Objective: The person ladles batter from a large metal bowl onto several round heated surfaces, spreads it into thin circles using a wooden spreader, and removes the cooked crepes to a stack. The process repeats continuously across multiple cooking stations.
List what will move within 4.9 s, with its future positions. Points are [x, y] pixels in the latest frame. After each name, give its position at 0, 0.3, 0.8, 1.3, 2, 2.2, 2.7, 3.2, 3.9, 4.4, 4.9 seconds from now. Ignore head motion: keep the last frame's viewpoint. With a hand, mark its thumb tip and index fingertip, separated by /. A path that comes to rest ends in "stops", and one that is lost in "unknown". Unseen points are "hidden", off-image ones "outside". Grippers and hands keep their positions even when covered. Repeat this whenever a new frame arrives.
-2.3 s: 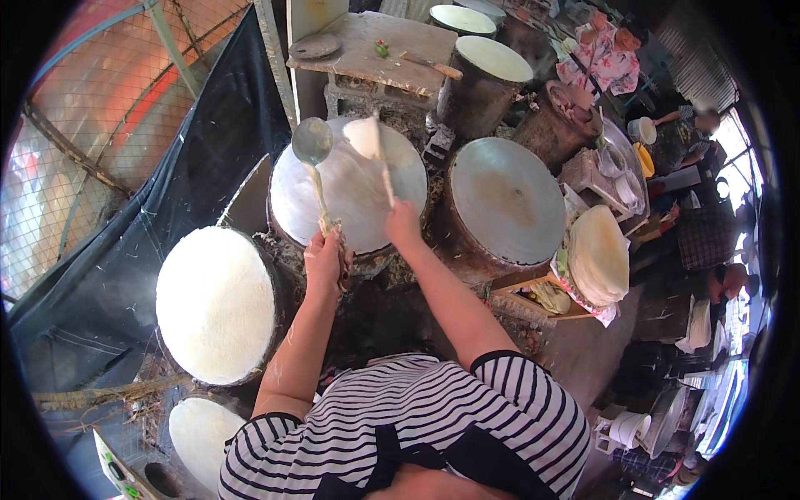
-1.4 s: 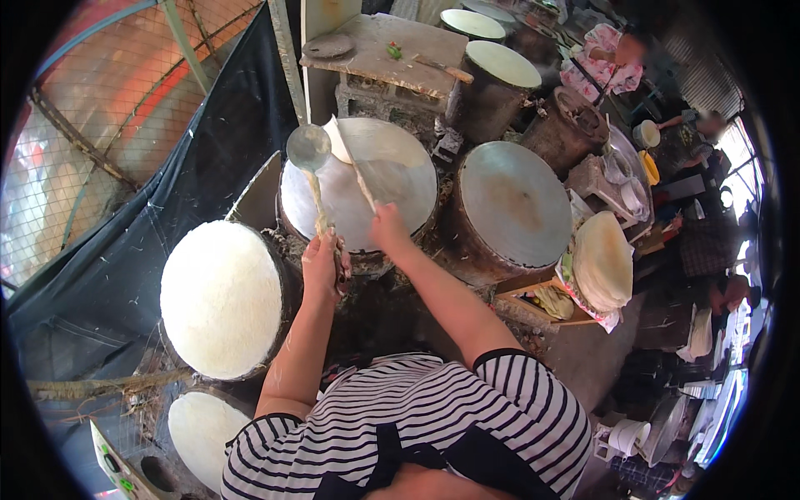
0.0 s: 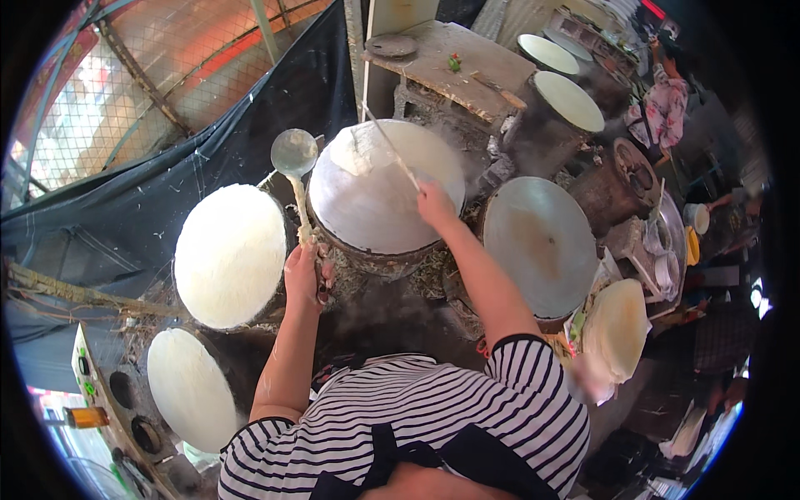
metal ladle: [300, 200] [291, 208] [279, 209] [270, 237] [264, 236] [257, 240] [273, 237] [296, 239] [345, 249] [359, 242] [347, 244]
long flat wooden spreader: [396, 154] [380, 181] [380, 184] [375, 176] [320, 232] [349, 258] [353, 264] [380, 265] [371, 281] [399, 271] [416, 255]
left hand: [311, 238]/[323, 250] [302, 244]/[314, 256] [290, 246]/[303, 259] [284, 276]/[297, 284] [269, 272]/[283, 279] [264, 279]/[275, 287] [274, 278]/[282, 290] [295, 279]/[302, 291] [344, 289]/[349, 300] [359, 286]/[361, 295] [347, 283]/[351, 292]
right hand: [420, 199]/[416, 190] [421, 210]/[413, 202] [432, 199]/[420, 192] [434, 179]/[418, 176] [324, 260]/[318, 270] [341, 284]/[331, 296] [348, 288]/[335, 303] [376, 292]/[364, 306] [382, 291]/[378, 309] [418, 287]/[414, 306] [434, 280]/[434, 289]

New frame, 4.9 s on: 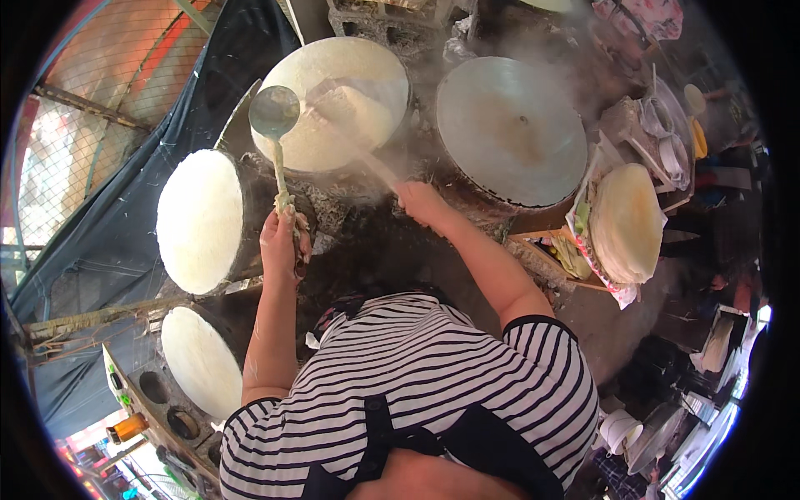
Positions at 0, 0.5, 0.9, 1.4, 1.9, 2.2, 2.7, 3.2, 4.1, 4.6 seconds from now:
metal ladle: [279, 166] [256, 163] [240, 163] [267, 150] [275, 148] [271, 148] [275, 114] [280, 148] [225, 167] [237, 212]
long flat wooden spreader: [374, 162] [387, 112] [394, 96] [394, 101] [371, 107] [356, 115] [360, 117] [311, 161] [396, 170] [434, 209]
left hand: [288, 206]/[297, 214] [263, 202]/[272, 211] [246, 202]/[259, 212] [268, 191]/[276, 200] [274, 187]/[283, 197] [275, 188]/[283, 199] [284, 155]/[276, 147] [288, 172]/[296, 174] [211, 201]/[223, 201] [226, 245]/[245, 240]
right hand: [399, 185]/[403, 195] [417, 157]/[425, 159] [406, 119]/[409, 105] [402, 148]/[407, 125] [388, 148]/[392, 123] [380, 173]/[384, 149] [381, 157]/[378, 136] [313, 205]/[316, 189] [436, 235]/[429, 218] [466, 274]/[469, 259]

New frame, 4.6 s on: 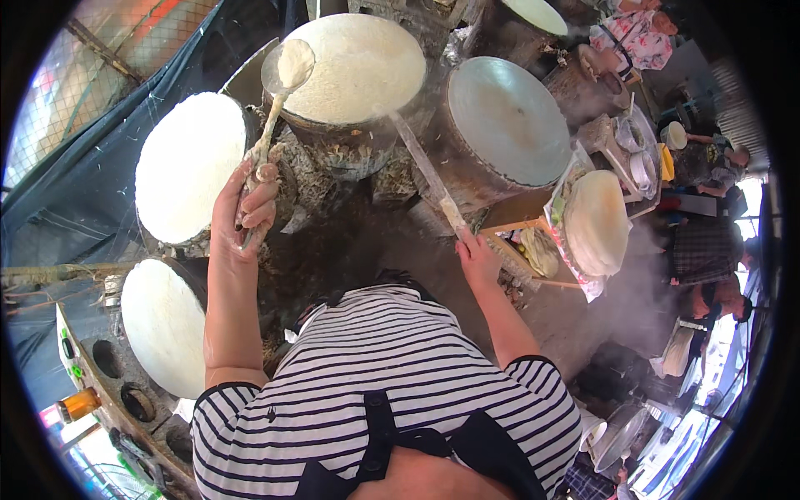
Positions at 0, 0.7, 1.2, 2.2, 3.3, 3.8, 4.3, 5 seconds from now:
metal ladle: [270, 125] [257, 167] [250, 351] [446, 477] [453, 473] [450, 471] [435, 475] [398, 455]
long flat wooden spreader: [432, 179] [398, 184] [335, 197] [455, 458] [457, 455] [453, 454] [443, 462] [395, 450]
thin round crepe: hidden hidden [281, 452] [281, 452] [287, 451] [282, 458] [281, 456] [568, 208]
left hand: [246, 160]/[270, 158] [238, 202]/[252, 210] [293, 415]/[310, 406] [456, 468]/[453, 466] [462, 463]/[456, 463] [457, 462]/[454, 461] [446, 469]/[445, 469] [405, 460]/[402, 457]
right hand: [458, 244]/[462, 228] [434, 238]/[437, 217] [395, 233]/[390, 224] [349, 433]/[339, 444] [287, 427]/[285, 434] [288, 437]/[290, 436] [277, 442]/[273, 443] [641, 200]/[634, 193]

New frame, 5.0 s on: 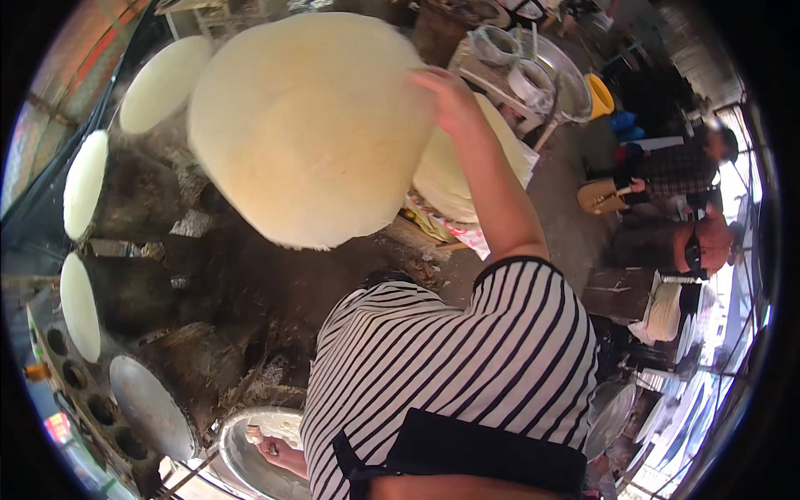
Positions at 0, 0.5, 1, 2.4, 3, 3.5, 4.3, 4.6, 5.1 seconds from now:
metal ladle: [258, 437] [265, 428] [284, 441] [304, 428] [273, 489] [316, 486] [124, 278] [213, 64] [306, 64]
long flat wooden spreader: [254, 431] [258, 419] [289, 430] [274, 422] [235, 468] [247, 471] [219, 160] [340, 94] [348, 108]
thin round crepe: [312, 129] [464, 151] stops
left hand: [265, 444]/[263, 441] [262, 411]/[261, 409] [289, 444]/[290, 446] [303, 410]/[308, 406] [283, 481]/[283, 477] [327, 483]/[328, 481] [141, 328]/[150, 330] [197, 100]/[202, 107] [297, 90]/[296, 94]
right hand: [415, 76]/[405, 73] [504, 193]/[502, 195] [524, 185]/[521, 192] [268, 409]/[271, 404] [219, 445]/[224, 439] [215, 427]/[215, 440] [258, 200]/[251, 201] [350, 136]/[346, 143] [333, 159]/[328, 164]

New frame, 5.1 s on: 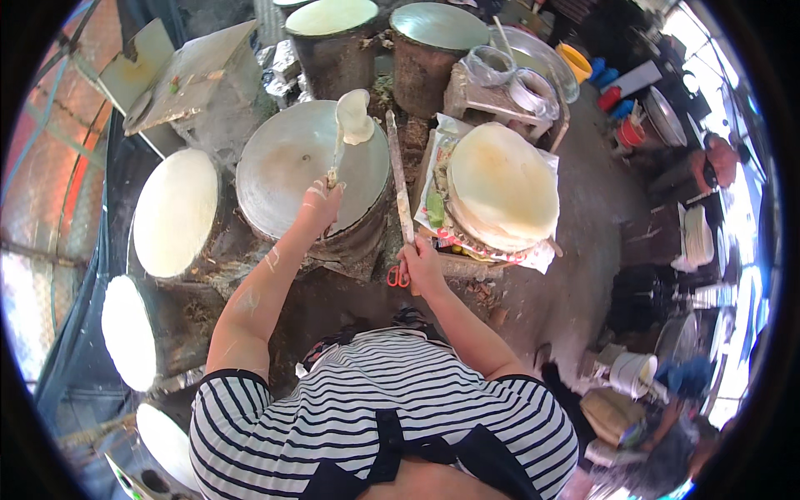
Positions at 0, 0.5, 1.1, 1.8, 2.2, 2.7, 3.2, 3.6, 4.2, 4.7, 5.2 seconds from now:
metal ladle: [338, 155] [327, 149] [301, 141] [259, 158] [244, 171] [232, 188] [232, 198] [227, 209] [224, 225] [212, 230] [216, 240]
long flat wooden spreader: [401, 191] [371, 193] [370, 183] [335, 159] [323, 158] [311, 159] [298, 160] [305, 164] [302, 177] [310, 176] [299, 153]
left hand: [341, 187]/[339, 190] [312, 191]/[308, 166] [299, 189]/[288, 165] [271, 198]/[278, 205] [255, 207]/[263, 218] [246, 222]/[254, 235] [248, 234]/[255, 233] [251, 244]/[253, 244] [252, 260]/[256, 260] [240, 262]/[245, 262] [246, 276]/[250, 273]
right hand: [407, 246]/[403, 252] [372, 237]/[374, 229] [370, 227]/[373, 214] [354, 205]/[356, 196] [343, 202]/[345, 195] [333, 196]/[334, 188] [329, 193]/[328, 186] [336, 190]/[332, 184] [348, 187]/[340, 184] [361, 173]/[349, 170] [358, 158]/[343, 154]

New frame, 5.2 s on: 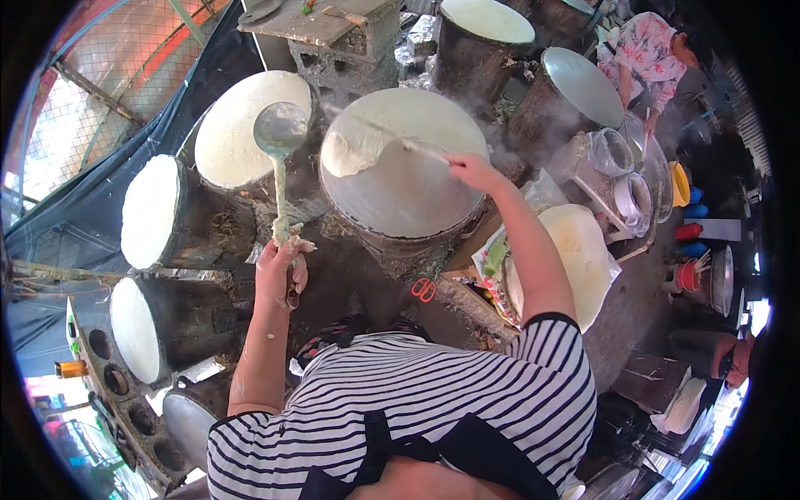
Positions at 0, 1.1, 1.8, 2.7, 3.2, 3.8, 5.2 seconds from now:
metal ladle: [280, 187] [238, 211] [268, 213] [319, 224] [336, 223] [339, 221] [333, 206]
long flat wooden spreader: [400, 139] [341, 232] [338, 226] [379, 246] [405, 232] [450, 193] [473, 208]
left hand: [292, 239]/[297, 236] [236, 247]/[244, 261] [264, 251]/[269, 261] [311, 264]/[314, 273] [330, 263]/[332, 274] [336, 262]/[342, 277] [330, 249]/[337, 261]
right hand: [453, 175]/[441, 163] [325, 252]/[314, 259] [340, 255]/[328, 268] [388, 278]/[379, 291] [417, 277]/[419, 278] [457, 245]/[455, 231] [458, 249]/[471, 228]

